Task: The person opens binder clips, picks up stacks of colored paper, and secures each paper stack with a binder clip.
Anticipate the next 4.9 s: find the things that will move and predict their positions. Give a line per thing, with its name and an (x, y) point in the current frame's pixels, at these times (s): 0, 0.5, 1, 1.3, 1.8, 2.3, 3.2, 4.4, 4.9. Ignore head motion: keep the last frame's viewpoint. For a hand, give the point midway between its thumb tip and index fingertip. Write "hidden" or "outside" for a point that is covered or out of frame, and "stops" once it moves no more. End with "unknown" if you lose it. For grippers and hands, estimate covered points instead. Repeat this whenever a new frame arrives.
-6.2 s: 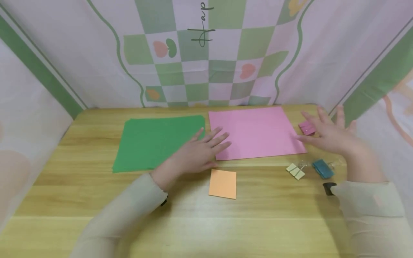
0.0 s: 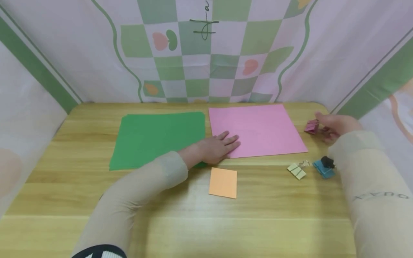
pink binder clip: (312, 127) (311, 123) (314, 116) (318, 116) (317, 116) (318, 116) (320, 117) (315, 121) (313, 121)
right hand: (324, 119) (322, 119) (325, 111) (331, 110) (330, 111) unknown

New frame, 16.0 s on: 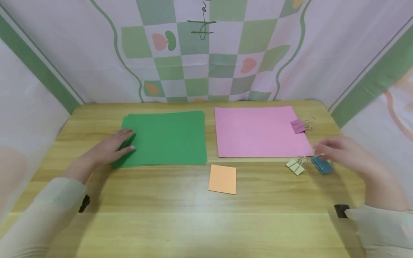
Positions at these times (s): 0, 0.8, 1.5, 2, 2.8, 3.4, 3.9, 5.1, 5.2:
pale yellow binder clip: (296, 166) (296, 166) (296, 166) (294, 168) (295, 161) (291, 163) (289, 165) (294, 152) (295, 152)
right hand: (323, 147) (314, 155) (310, 160) (308, 162) (311, 158) (301, 153) (305, 164) (305, 153) (305, 153)

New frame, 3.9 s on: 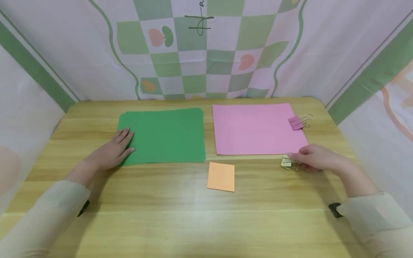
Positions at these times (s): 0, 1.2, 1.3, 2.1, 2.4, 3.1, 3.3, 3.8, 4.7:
pale yellow binder clip: (287, 162) (291, 149) (292, 149) (298, 141) (297, 142) (295, 139) (292, 136) (285, 129) (270, 120)
right hand: (303, 161) (303, 150) (303, 150) (309, 136) (307, 137) (304, 134) (303, 131) (295, 123) (280, 114)

